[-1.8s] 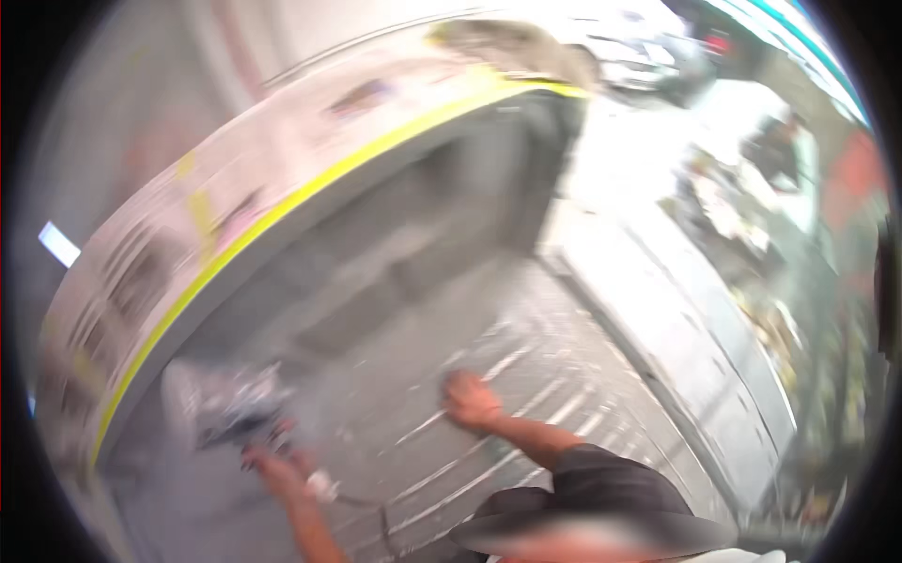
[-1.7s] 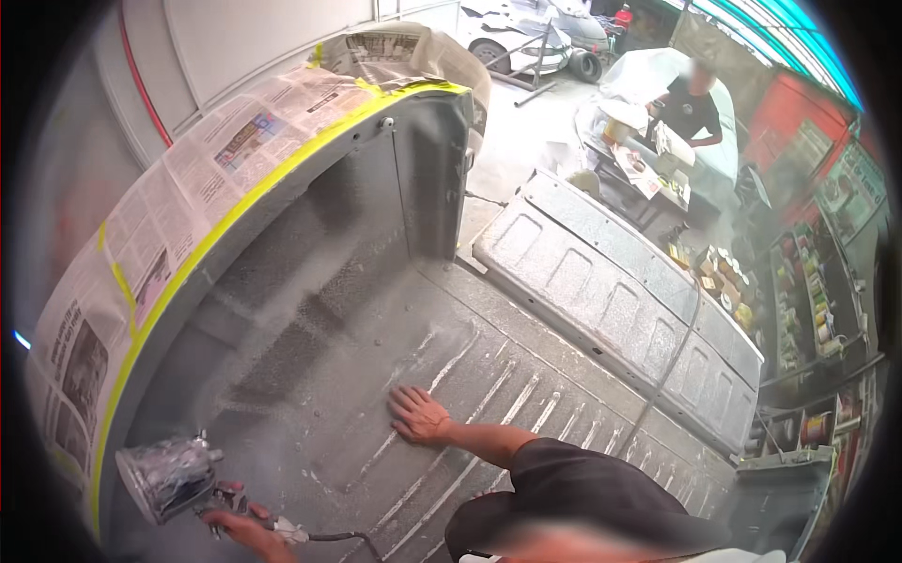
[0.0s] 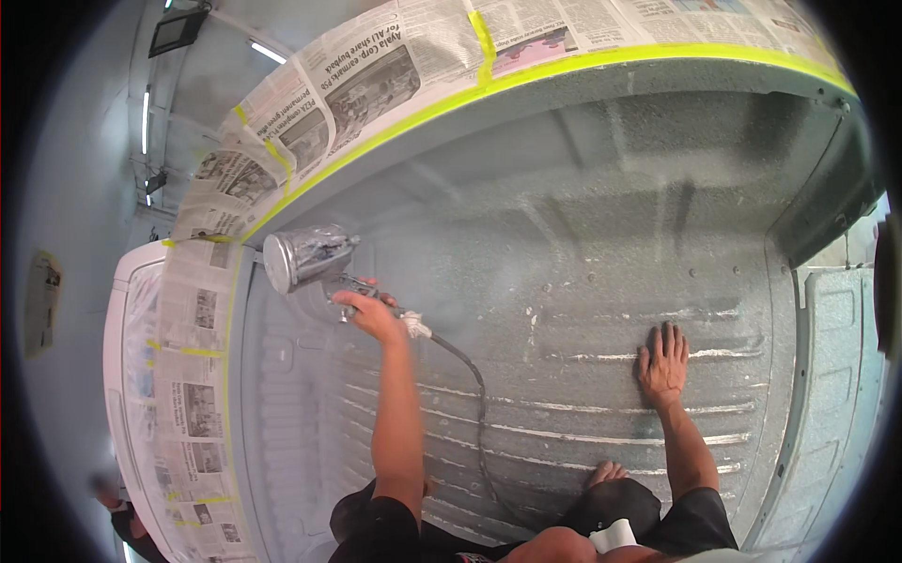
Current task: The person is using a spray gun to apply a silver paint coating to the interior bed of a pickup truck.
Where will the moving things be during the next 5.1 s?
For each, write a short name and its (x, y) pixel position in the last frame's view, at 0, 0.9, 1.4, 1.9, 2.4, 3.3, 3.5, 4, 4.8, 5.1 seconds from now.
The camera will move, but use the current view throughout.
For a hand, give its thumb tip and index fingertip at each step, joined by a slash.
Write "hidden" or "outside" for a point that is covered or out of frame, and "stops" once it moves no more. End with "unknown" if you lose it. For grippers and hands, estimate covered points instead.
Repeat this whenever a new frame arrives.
metal spray gun with paint cup: (327, 273) (479, 268) (348, 244) (432, 255) (468, 244) (446, 296) (521, 296) (449, 275) (539, 312) (499, 286)
black air hose: (482, 408) (491, 436) (462, 427) (480, 462) (491, 455) (486, 457) (509, 445) (498, 450) (521, 441) (518, 442)
left hand: (334, 296)/(367, 283) (456, 286)/(490, 291) (347, 275)/(371, 286) (417, 287)/(451, 295) (455, 275)/(483, 288) (431, 325)/(465, 328) (498, 322)/(527, 329) (447, 309)/(477, 319) (517, 333)/(541, 342) (493, 319)/(514, 333)
right hand: (647, 351)/(661, 330) (645, 351)/(660, 328) (645, 351)/(660, 330) (704, 434)/(727, 418) (705, 445)/(726, 429) stops

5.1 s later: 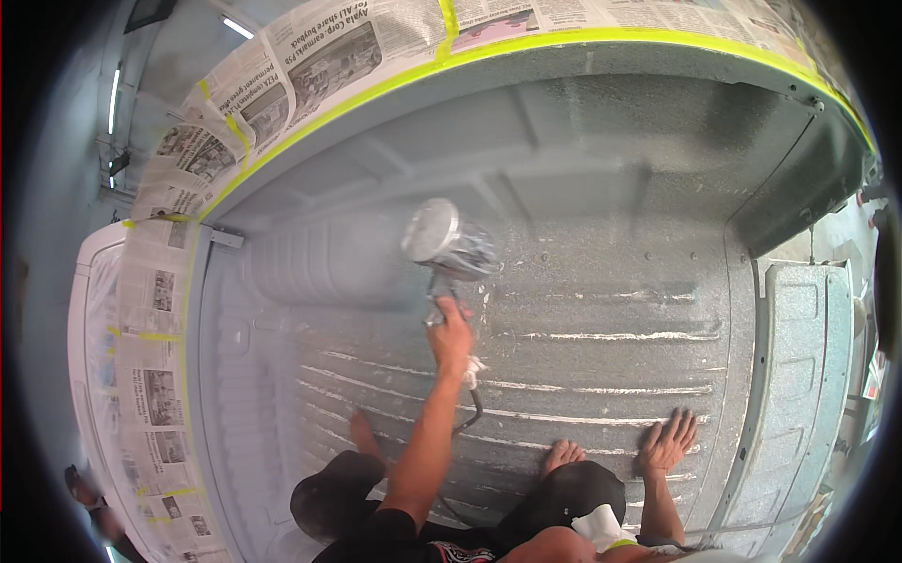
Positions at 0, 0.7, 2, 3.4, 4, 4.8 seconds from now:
metal spray gun with paint cup: (450, 263) (461, 280) (599, 282) (439, 292) (281, 297) (426, 257)
black air hose: (471, 421) (477, 419) (455, 443) hidden (403, 448) hidden
left hand: (443, 295)/(465, 310) (451, 311)/(476, 325) (575, 315)/(560, 325) (423, 329)/(417, 342) (274, 319)/(303, 333) (429, 314)/(407, 304)
right hand: (661, 427)/(681, 411) (660, 426)/(681, 410) (660, 425)/(681, 408) (663, 420)/(685, 406) (664, 421)/(685, 406) (611, 339)/(621, 320)

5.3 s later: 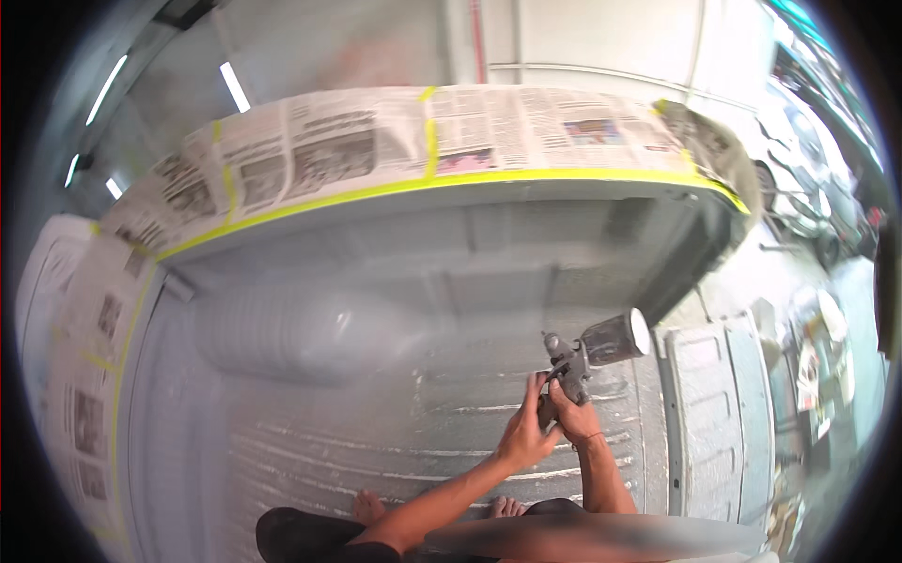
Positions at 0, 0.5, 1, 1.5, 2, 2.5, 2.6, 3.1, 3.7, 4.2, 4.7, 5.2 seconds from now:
metal spray gun with paint cup: (585, 355) (725, 348) (761, 342) (704, 362) (772, 280) (744, 243) (731, 244) (769, 270) (641, 223) (453, 214) (577, 213) (730, 315)
black air hose: hidden (535, 470) (588, 439) (564, 457) (593, 431) (593, 424) (592, 428) (580, 421) (553, 437) (515, 444) (546, 445) (554, 431)
left hand: (554, 427)/(523, 383) (478, 507)/(464, 490) (512, 457)/(500, 443) (470, 490)/(455, 469) (503, 490)/(490, 465) (502, 492)/(492, 469) (502, 492)/(493, 469) (493, 488)/(490, 466) (478, 494)/(475, 475) (466, 499)/(465, 481) (470, 502)/(470, 482) (467, 490)/(463, 472)
right hand: (550, 383)/(543, 378) (707, 362)/(683, 357) (741, 343)/(725, 349) (690, 354)/(674, 370) (750, 284)/(732, 301) (718, 256)/(709, 279) (712, 262)/(698, 282) (741, 267)/(726, 284) (610, 262)/(609, 277) (428, 271)/(445, 278) (547, 250)/(543, 264) (708, 305)/(685, 317)

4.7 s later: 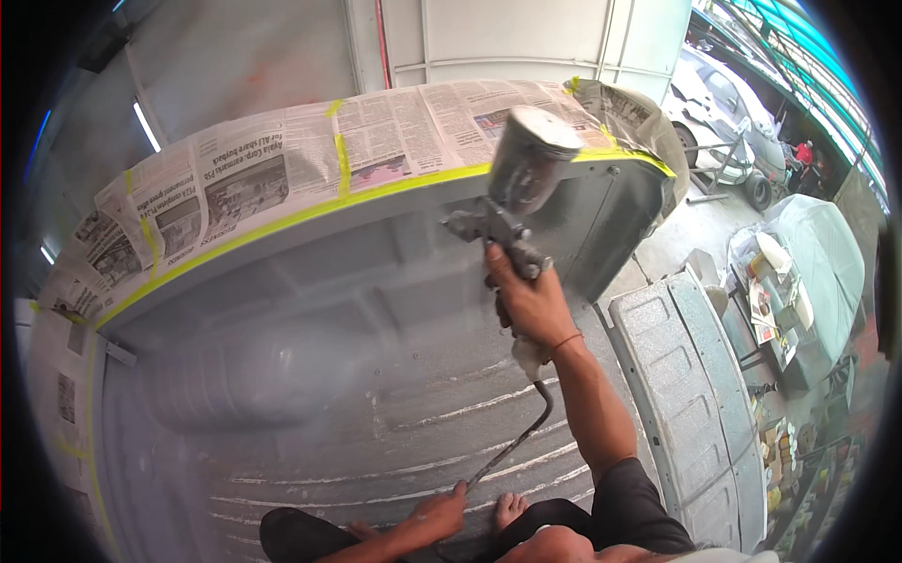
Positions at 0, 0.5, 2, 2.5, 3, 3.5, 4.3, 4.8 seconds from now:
metal spray gun with paint cup: (513, 208) (679, 280) (679, 290) (568, 280) (609, 284) (378, 306) (621, 289) (500, 287)
black air hose: (521, 438) (526, 422) (531, 435) (521, 443) (501, 438) (466, 464) (520, 443) (501, 454)
left hand: (463, 509)/(457, 490) (457, 499)/(447, 482) (460, 490)/(452, 471) (462, 499)/(456, 481) (453, 495)/(445, 479) (452, 501)/(447, 488) (457, 496)/(451, 482) (461, 501)/(455, 487)
right hand: (489, 251)/(485, 264) (656, 274)/(634, 290) (642, 297)/(638, 309) (563, 320)/(556, 329) (585, 305)/(573, 318) (398, 355)/(410, 345) (589, 308)/(589, 313) (496, 328)/(496, 339)

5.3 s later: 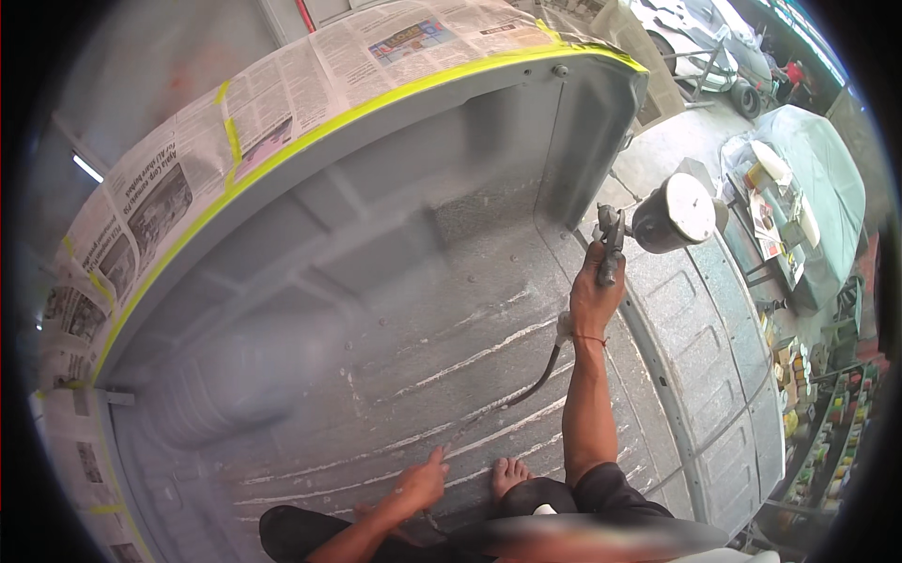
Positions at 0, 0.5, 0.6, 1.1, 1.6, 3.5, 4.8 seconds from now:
metal spray gun with paint cup: (634, 232) (472, 253) (469, 241) (624, 226) (605, 241) (568, 256) (599, 261)
black air hose: (510, 403) (503, 418) (503, 419) (512, 404) (503, 402) (507, 426) (504, 415)
left hand: (447, 471)/(439, 448) (449, 475)/(444, 457) (449, 475)/(444, 459) (446, 472)/(439, 454) (446, 473)/(438, 454) (444, 479)/(434, 461) (443, 480)/(434, 466)
right hand: (592, 246)/(596, 254) (467, 298)/(473, 307) (461, 285)/(466, 297) (579, 244)/(579, 251) (588, 258)/(570, 271) (549, 273)/(548, 295) (565, 272)/(565, 284)

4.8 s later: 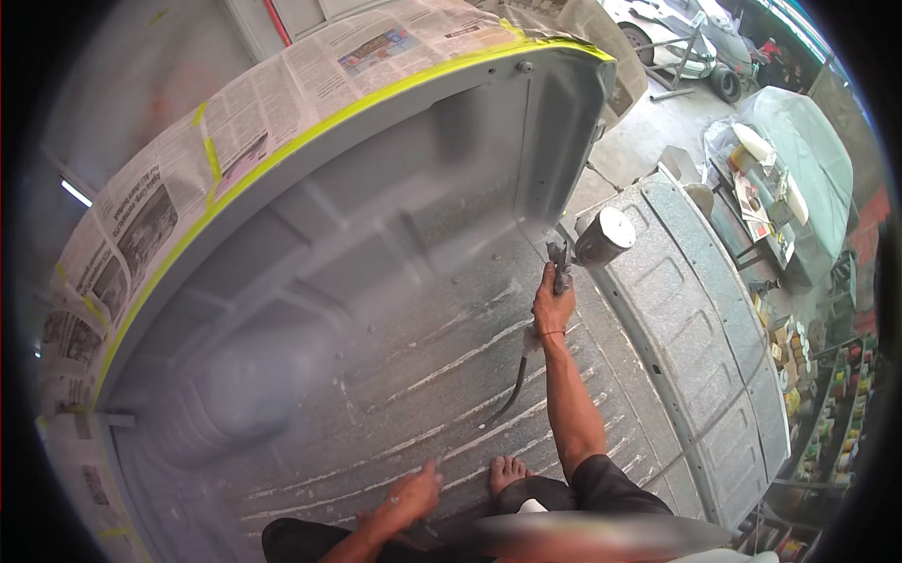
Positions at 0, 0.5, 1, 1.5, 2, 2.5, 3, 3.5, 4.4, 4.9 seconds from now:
metal spray gun with paint cup: (581, 253) (440, 290) (461, 270) (563, 247) (457, 281) (579, 239) (428, 284) (512, 237) (396, 283) (592, 228)
black air hose: (496, 414) (491, 443) (495, 437) (501, 425) (502, 435) (504, 409) (489, 435) (496, 423) (496, 421) (504, 405)
left hand: (439, 482)/(430, 469) (443, 490)/(433, 483) (442, 488)/(433, 483) (443, 481)/(434, 463) (452, 485)/(444, 476) (444, 477)/(434, 460) (445, 483)/(435, 473) (448, 482)/(436, 469) (453, 478)/(447, 462) (448, 474)/(438, 457)
right hand: (547, 267)/(548, 279) (430, 324)/(442, 328) (449, 309)/(461, 313) (535, 270)/(538, 279) (457, 321)/(465, 323) (546, 264)/(550, 276) (420, 329)/(439, 333) (481, 277)/(492, 283) (416, 334)/(432, 330) (558, 247)/(556, 255)

